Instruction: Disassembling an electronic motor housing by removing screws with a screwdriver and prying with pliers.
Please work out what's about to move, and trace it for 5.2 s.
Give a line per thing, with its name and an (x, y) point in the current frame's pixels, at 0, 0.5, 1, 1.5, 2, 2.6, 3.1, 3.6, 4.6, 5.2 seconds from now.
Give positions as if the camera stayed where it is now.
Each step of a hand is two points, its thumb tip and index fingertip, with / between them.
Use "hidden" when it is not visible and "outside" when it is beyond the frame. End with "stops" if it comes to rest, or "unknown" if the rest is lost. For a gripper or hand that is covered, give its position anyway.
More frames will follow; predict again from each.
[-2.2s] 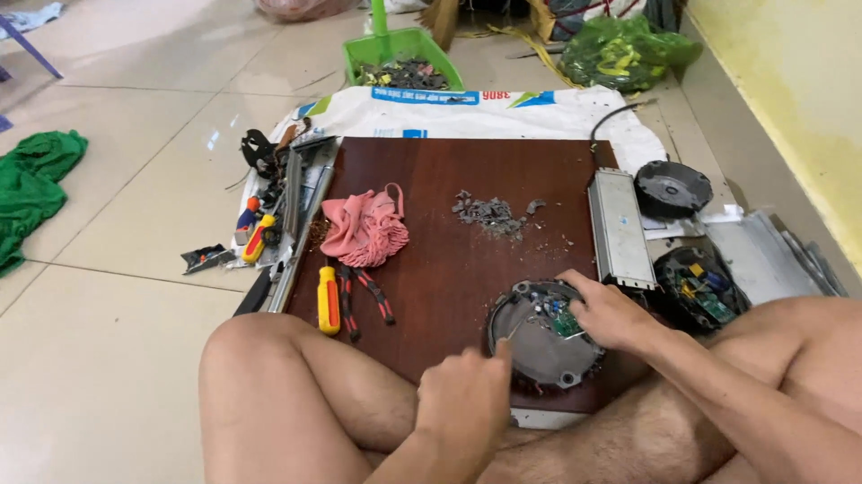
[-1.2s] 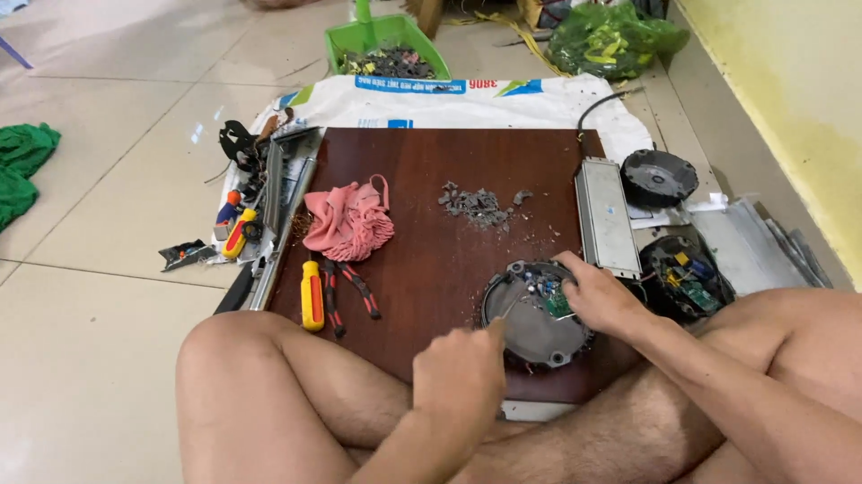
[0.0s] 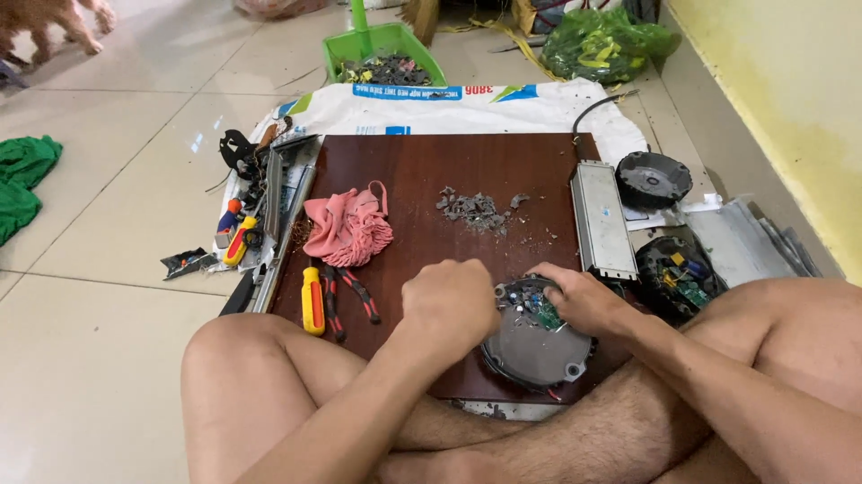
round black motor housing with grey interior and green circuit board: (537, 333) (537, 328) (535, 332) (535, 332) (526, 330) (522, 325) (528, 329) (534, 332) (538, 335) (528, 322)
blue-handled screwdriver: hidden hidden (479, 317) (480, 306) (473, 321) (478, 321) (472, 332) (474, 319) hidden (501, 323)
left hand: (465, 306)/(467, 308) (457, 312)/(467, 315) (453, 323)/(468, 324) (462, 317)/(474, 318) (461, 338)/(470, 328) (459, 355)/(471, 334) (461, 364)/(466, 343) (454, 340)/(465, 328) (493, 286)/(494, 294) (501, 355)/(499, 343)
right hand: (543, 291)/(520, 274) (540, 287)/(516, 270) (543, 291)/(526, 271) (558, 293)/(536, 277) (523, 289)/(542, 289) (517, 284)/(531, 280) (569, 247)/(584, 245) (538, 277)/(560, 260) (526, 270)/(542, 270) (540, 269)/(551, 284)

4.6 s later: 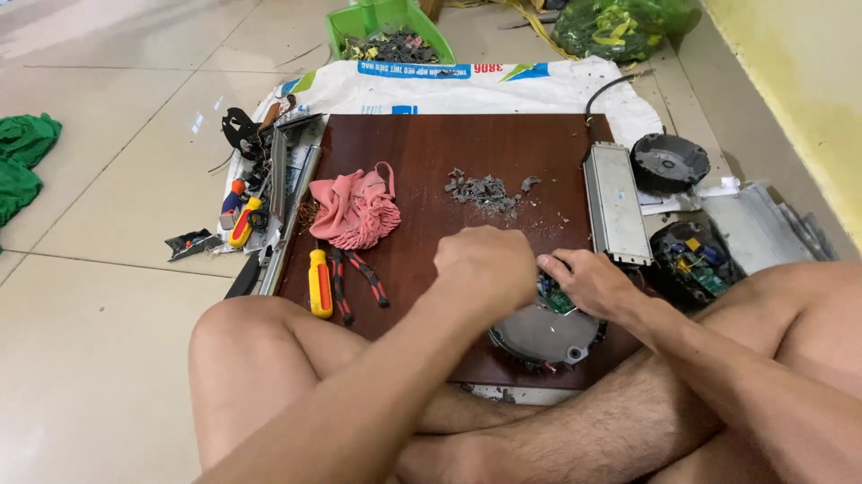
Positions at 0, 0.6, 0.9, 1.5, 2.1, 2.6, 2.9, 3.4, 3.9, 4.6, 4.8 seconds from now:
round black motor housing with grey interior and green circuit board: (545, 323) (535, 309) (540, 316) (535, 321) (538, 311) stops
blue-handled screwdriver: hidden (508, 310) (500, 308) (485, 305) (482, 296) (481, 289) (479, 288) (475, 286) (477, 313) (489, 309) (493, 308)
left hand: (502, 272)/(502, 280) (508, 341)/(506, 330) (477, 295)/(481, 301) (462, 329)/(478, 323) (467, 286)/(475, 285) (460, 305)/(476, 298) (462, 295)/(460, 299) (445, 304)/(461, 294) (454, 330)/(471, 319) (474, 326)/(480, 329) (475, 323)/(481, 327)
right hand: (534, 257)/(549, 257) (548, 256)/(559, 271) (536, 256)/(541, 262) (530, 257)/(537, 268) (532, 255)/(537, 266) (528, 247)/(538, 254) (526, 252)/(532, 268) (525, 252)/(538, 258) (542, 246)/(549, 257) (554, 246)/(565, 267) (558, 244)/(566, 266)

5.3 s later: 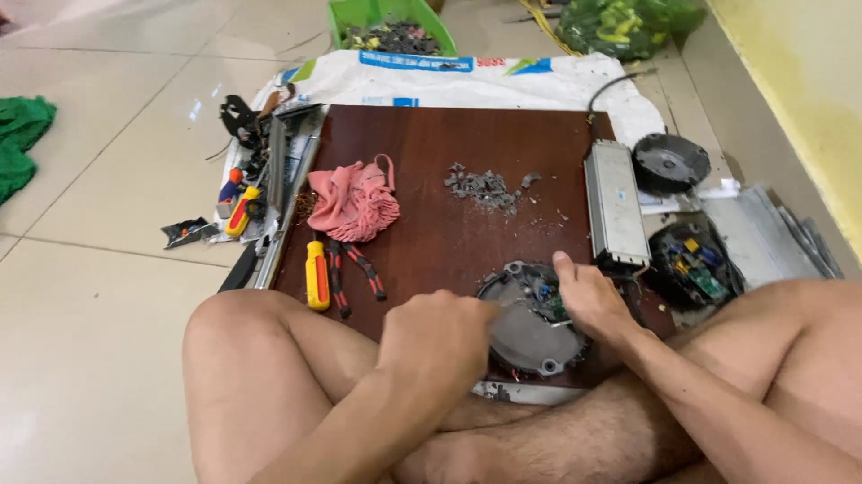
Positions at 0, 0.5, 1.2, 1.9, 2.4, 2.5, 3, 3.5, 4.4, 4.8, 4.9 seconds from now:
round black motor housing with grey interior and green circuit board: (533, 319) (517, 298) (533, 320) (525, 322) (525, 314) (528, 313) (524, 311) (521, 319) stops
blue-handled screwdriver: (500, 311) (495, 309) (490, 306) (500, 317) (507, 324) (512, 313) (516, 326) (491, 328) (502, 324) (506, 314) (509, 311)
left hand: (470, 334)/(480, 334) (541, 339)/(545, 336) (478, 314)/(491, 310) (521, 351)/(539, 270) (496, 343)/(499, 345) (485, 348)/(480, 346) (504, 350)/(507, 343) (475, 342)/(485, 333) (477, 352)/(482, 353) (469, 353)/(474, 354) (473, 349)/(474, 354)
right hand: (564, 256)/(568, 302) (555, 253)/(561, 279) (553, 253)/(559, 273) (551, 252)/(557, 274) (562, 255)/(561, 292) (564, 256)/(559, 298) (567, 257)/(561, 284) (556, 305)/(549, 282) (552, 292)/(560, 292) (555, 268)/(549, 269) (552, 270)/(544, 271)

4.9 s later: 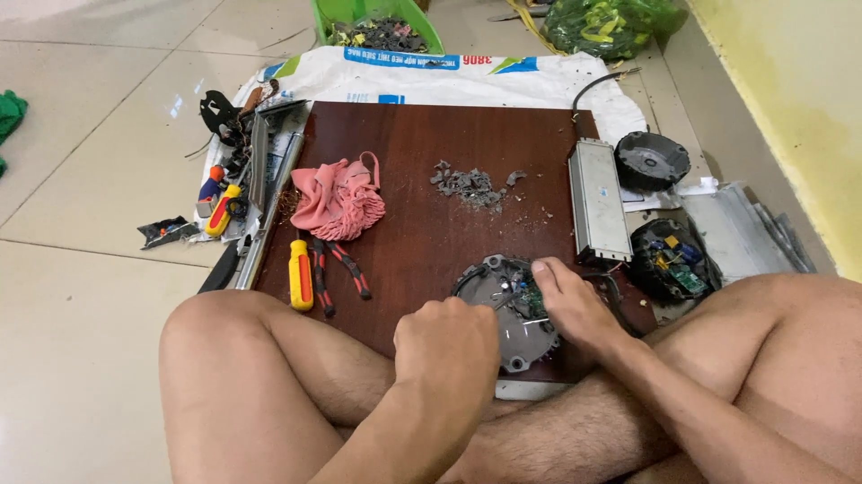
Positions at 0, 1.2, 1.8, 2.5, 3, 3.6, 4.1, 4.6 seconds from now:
round black motor housing with grey interior and green circuit board: (509, 313) (511, 313) (514, 295) (515, 287) (515, 287) (519, 289) (498, 297) (503, 306)
blue-handled screwdriver: (498, 307) (467, 299) hidden hidden hidden hidden hidden (462, 289)
left hand: (463, 345)/(464, 349) (453, 304)/(464, 302) (509, 315)/(510, 311) (498, 334)/(493, 337) (491, 332)/(490, 338) (497, 332)/(494, 337) (537, 320)/(543, 275) (442, 289)/(454, 290)
right hand: (541, 266)/(534, 268) (542, 261)/(534, 264) (552, 268)/(538, 282) (554, 271)/(547, 289) (556, 272)/(545, 291) (560, 272)/(546, 294) (550, 265)/(542, 272) (545, 266)/(541, 269)

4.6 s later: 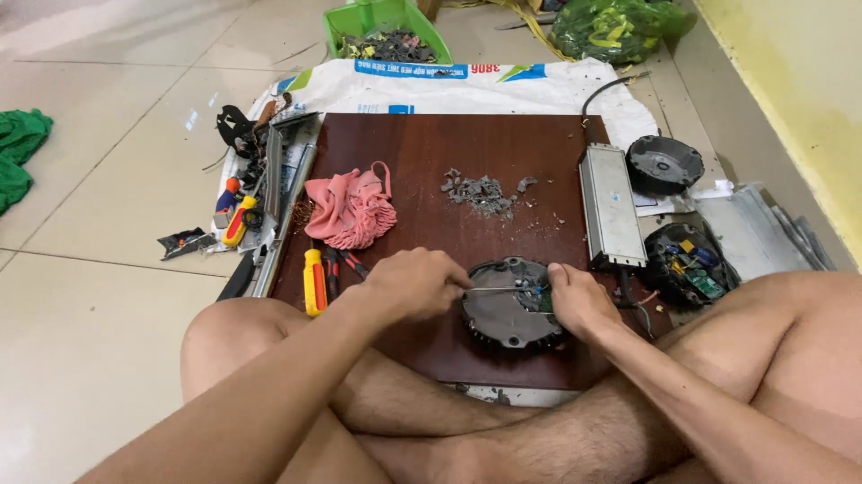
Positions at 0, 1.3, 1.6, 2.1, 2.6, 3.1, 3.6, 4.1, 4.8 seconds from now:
blue-handled screwdriver: (473, 289) (473, 308) (487, 295) (497, 299) (508, 303) (505, 292) (492, 292) (504, 299) (402, 270)
left hand: (453, 289)/(465, 290) (465, 312)/(471, 311) (467, 292)/(477, 297) (508, 315)/(509, 315) (466, 328)/(474, 334) (475, 281)/(479, 286) (457, 304)/(477, 307) (489, 307)/(504, 308) (401, 278)/(407, 276)
right hand: (556, 266)/(552, 270) (551, 264)/(551, 268) (547, 264)/(538, 269) (549, 264)/(551, 272) (550, 265)/(546, 276) (551, 266)/(543, 274) (547, 255)/(542, 261) (551, 251)/(550, 252) (534, 281)/(548, 266)

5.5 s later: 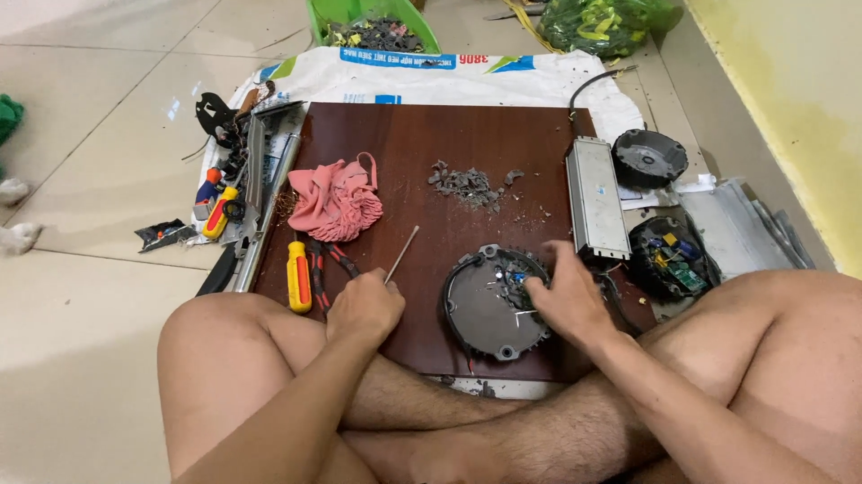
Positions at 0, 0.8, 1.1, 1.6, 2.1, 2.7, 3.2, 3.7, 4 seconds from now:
round black motor housing with grey interior and green circuit board: (497, 302) (495, 301) (496, 301) (493, 305) (492, 299) (498, 284) (495, 279) (496, 288) (496, 287)
blue-handled screwdriver: (385, 281) (386, 280) (386, 279) (386, 283) (392, 281) (424, 270) stops
red and black pliers: (329, 266) (329, 266) (329, 266) (329, 266) (329, 266) (340, 256) (374, 232) (457, 235) (456, 235)
crumpled pink cloth: (335, 199) (335, 199) (335, 199) (335, 199) (335, 199) (335, 199) (361, 193) (367, 204) (367, 204)
left hand: (386, 288)/(384, 286) (407, 312)/(391, 299) (402, 314)/(394, 302) (402, 317)/(392, 304) (406, 320)/(399, 304) (357, 261)/(311, 255) (355, 259)/(345, 254) (473, 236)/(466, 234) (468, 233)/(463, 234)
right hand: (536, 279)/(542, 248) (527, 292)/(523, 269) (526, 291)/(528, 278) (522, 291)/(528, 283) (519, 279)/(526, 277) (537, 269)/(535, 267) (518, 282)/(526, 264) (516, 265)/(537, 261) (515, 280)/(522, 262)

